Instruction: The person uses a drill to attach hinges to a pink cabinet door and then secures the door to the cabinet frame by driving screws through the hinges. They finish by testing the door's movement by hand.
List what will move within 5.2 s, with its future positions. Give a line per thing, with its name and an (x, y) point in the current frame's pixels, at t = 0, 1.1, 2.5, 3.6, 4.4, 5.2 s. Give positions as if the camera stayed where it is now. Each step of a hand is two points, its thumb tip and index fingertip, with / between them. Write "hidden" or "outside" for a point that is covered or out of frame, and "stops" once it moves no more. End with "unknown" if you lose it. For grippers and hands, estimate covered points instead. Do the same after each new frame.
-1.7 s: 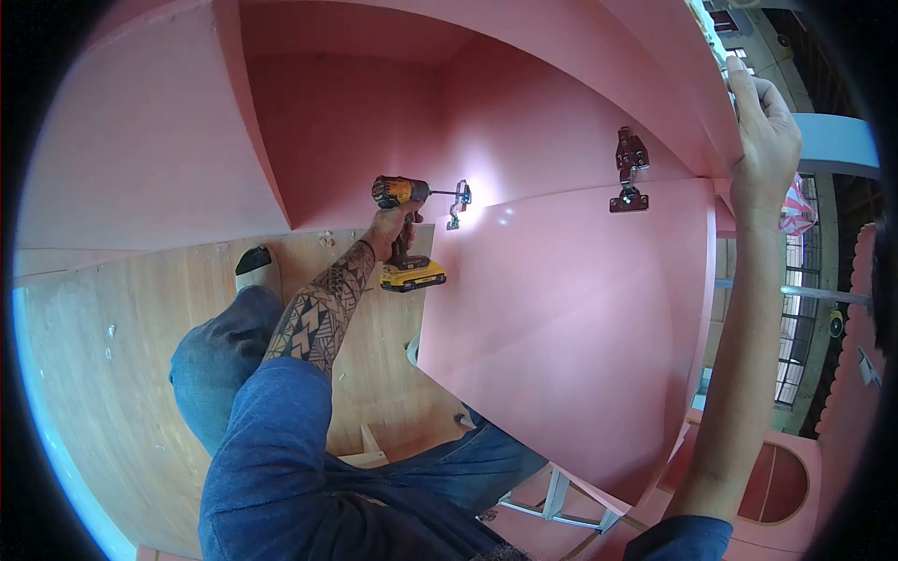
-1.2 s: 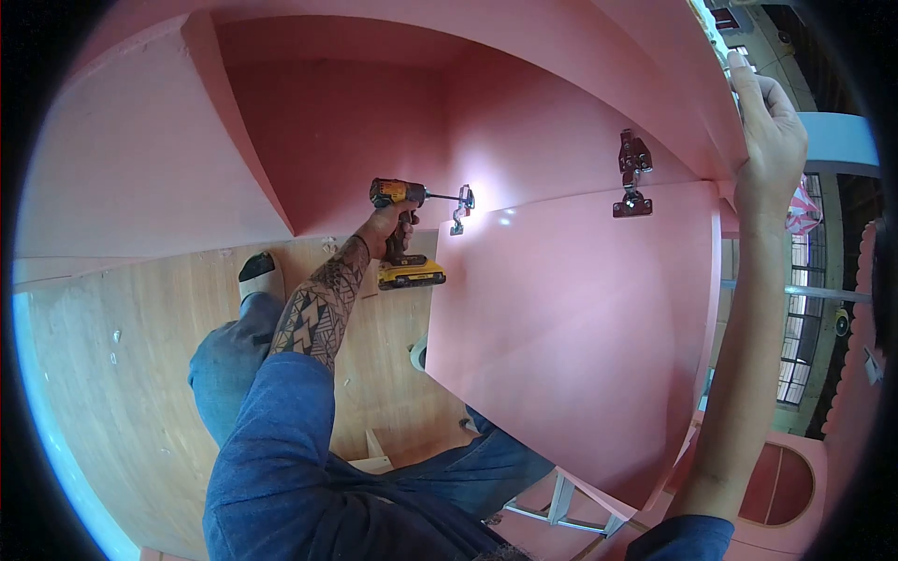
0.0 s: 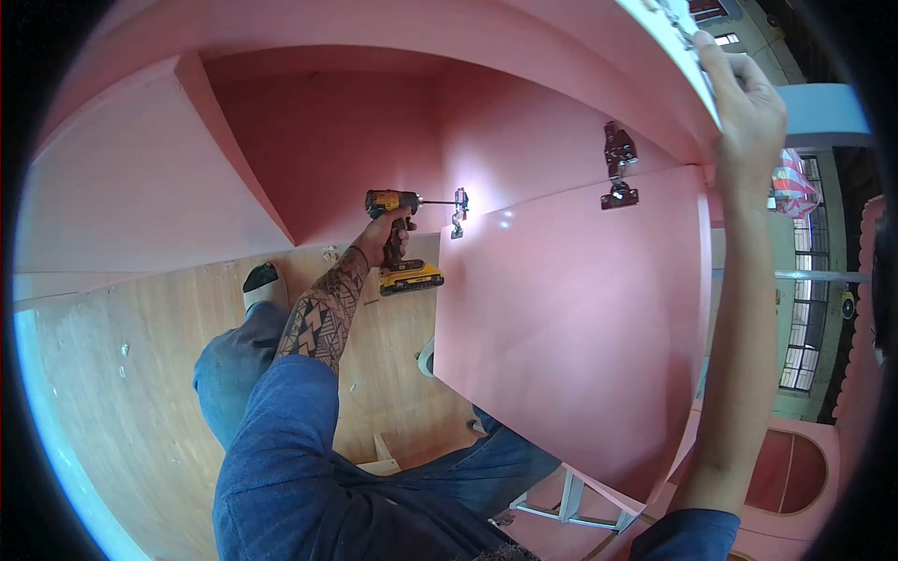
yellow and black cordless drill: (394, 213) (438, 199) (421, 190) (383, 231) (392, 225) (404, 224)
left hand: (409, 208)/(411, 225) (465, 220)/(444, 228) (451, 213)/(447, 217) (397, 227)/(398, 240) (404, 219)/(406, 232) (416, 224)/(413, 237)
right hand: (701, 44)/(702, 61) (629, 61)/(633, 68) (573, 190)/(567, 186) (654, 35)/(653, 6) (686, 84)/(695, 81) (695, 83)/(697, 82)

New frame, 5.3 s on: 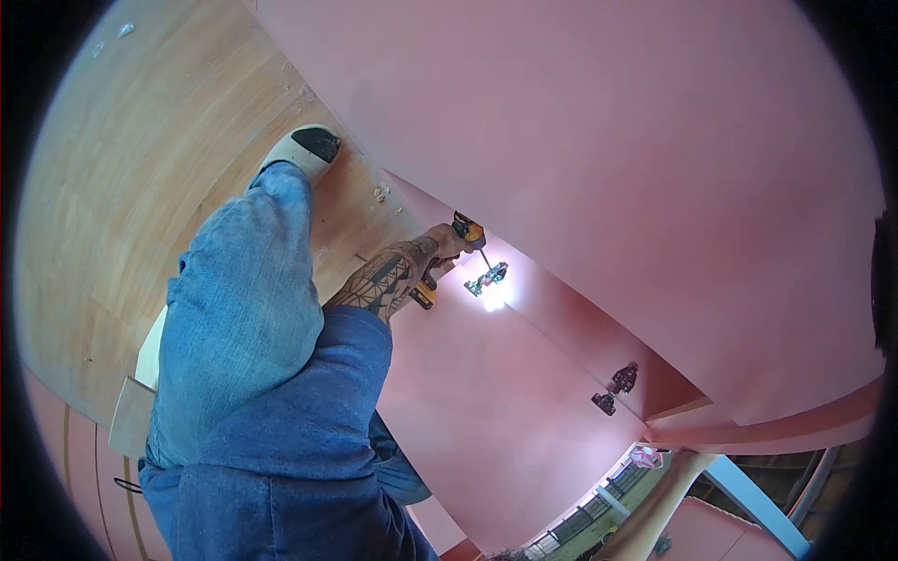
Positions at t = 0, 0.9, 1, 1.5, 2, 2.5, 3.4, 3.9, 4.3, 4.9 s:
yellow and black cordless drill: (464, 238) (461, 235) (461, 235) (501, 243) (560, 341) (577, 346) (580, 361) (571, 346) stops
left hand: (471, 252)/(457, 255) (474, 250)/(462, 253) (477, 249)/(462, 256) (511, 261)/(493, 266) (552, 371)/(530, 353) (568, 370)/(538, 355) (575, 391)/(559, 379) (564, 378)/(556, 369) (561, 375)/(552, 366) (558, 374)/(550, 361)
right hand: (704, 431)/(704, 424) (704, 413)/(710, 399) (707, 413)/(713, 399) (738, 400)/(750, 385) (712, 399)/(719, 386) (710, 412)/(716, 401) (572, 383)/(572, 375) (578, 379)/(579, 368) (576, 378)/(578, 367) (572, 373)/(574, 364)

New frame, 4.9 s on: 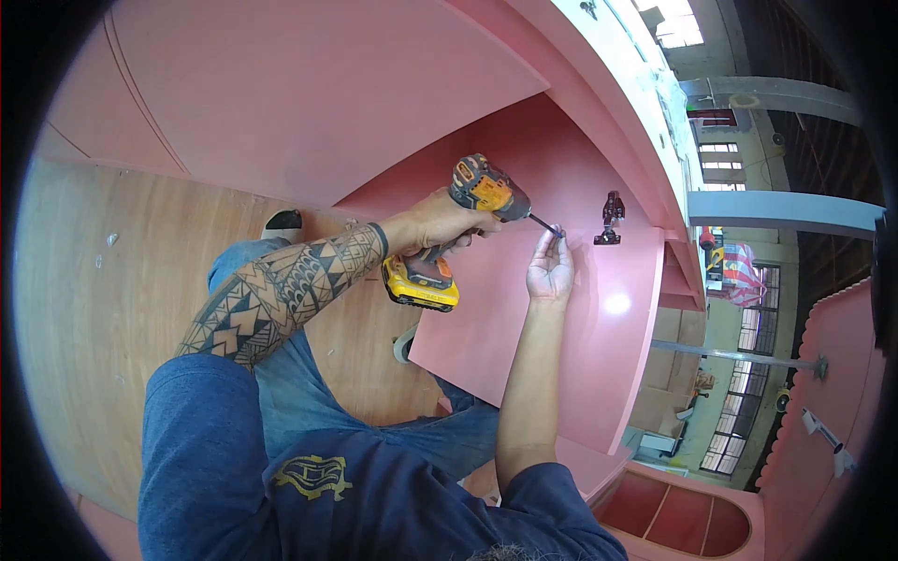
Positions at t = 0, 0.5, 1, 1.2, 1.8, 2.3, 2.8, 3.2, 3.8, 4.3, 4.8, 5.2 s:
yellow and black cordless drill: (478, 199) (451, 197) (416, 207) (419, 211) (423, 212) (424, 212) (424, 212) (425, 212) (423, 214) (482, 210) (486, 221) (494, 223)
left hand: (493, 227)/(486, 226) (473, 216)/(468, 222) (432, 214)/(426, 226) (433, 215)/(427, 227) (437, 219)/(430, 228) (438, 220)/(432, 228) (438, 220)/(431, 230) (439, 221)/(432, 232) (438, 217)/(434, 230) (491, 234)/(471, 237) (497, 252)/(476, 251) (501, 252)/(481, 253)
right hand: (564, 240)/(561, 231) (629, 228)/(626, 231) (702, 149)/(699, 131) (709, 169)/(712, 147) (707, 195)/(708, 181) (710, 192)/(707, 181) (710, 187)/(707, 175) (709, 187)/(705, 175) (695, 148)/(695, 124) (690, 160)/(686, 144) (677, 153)/(675, 149) (677, 156)/(678, 154)

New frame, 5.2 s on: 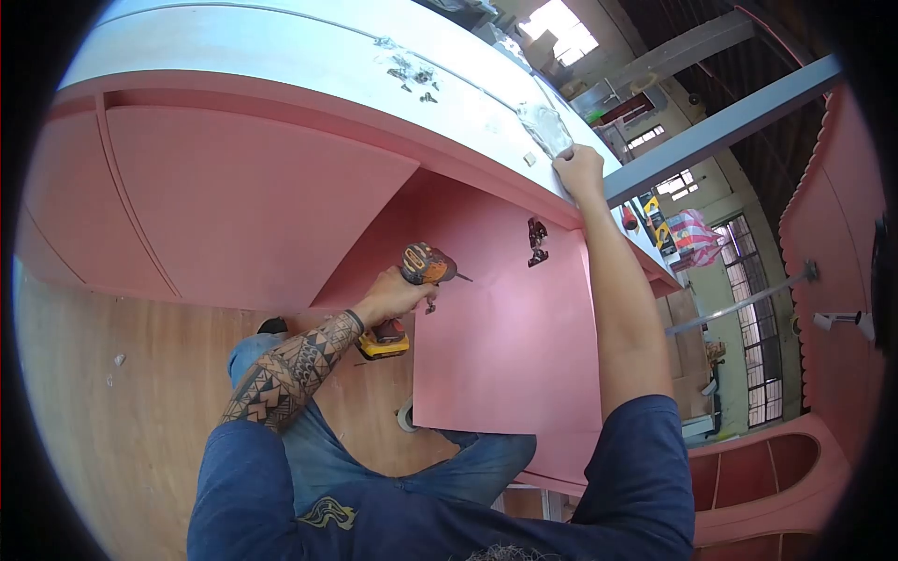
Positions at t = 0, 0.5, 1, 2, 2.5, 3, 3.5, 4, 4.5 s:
yellow and black cordless drill: (424, 272) (421, 252) (425, 261) (372, 282) (368, 298) (371, 297) stops
left hand: (436, 292)/(423, 298) (443, 269)/(439, 266) (445, 278)/(436, 282) (388, 286)/(386, 297) (382, 297)/(381, 308) (384, 296)/(383, 307) stops
right hand: (557, 160)/(559, 158) (554, 261)/(555, 255) (522, 274)/(518, 268) (569, 144)/(583, 129) (604, 180)/(608, 166) (626, 183)/(627, 185) (617, 179)/(620, 184) (615, 190)/(616, 184) (606, 190)/(606, 181)

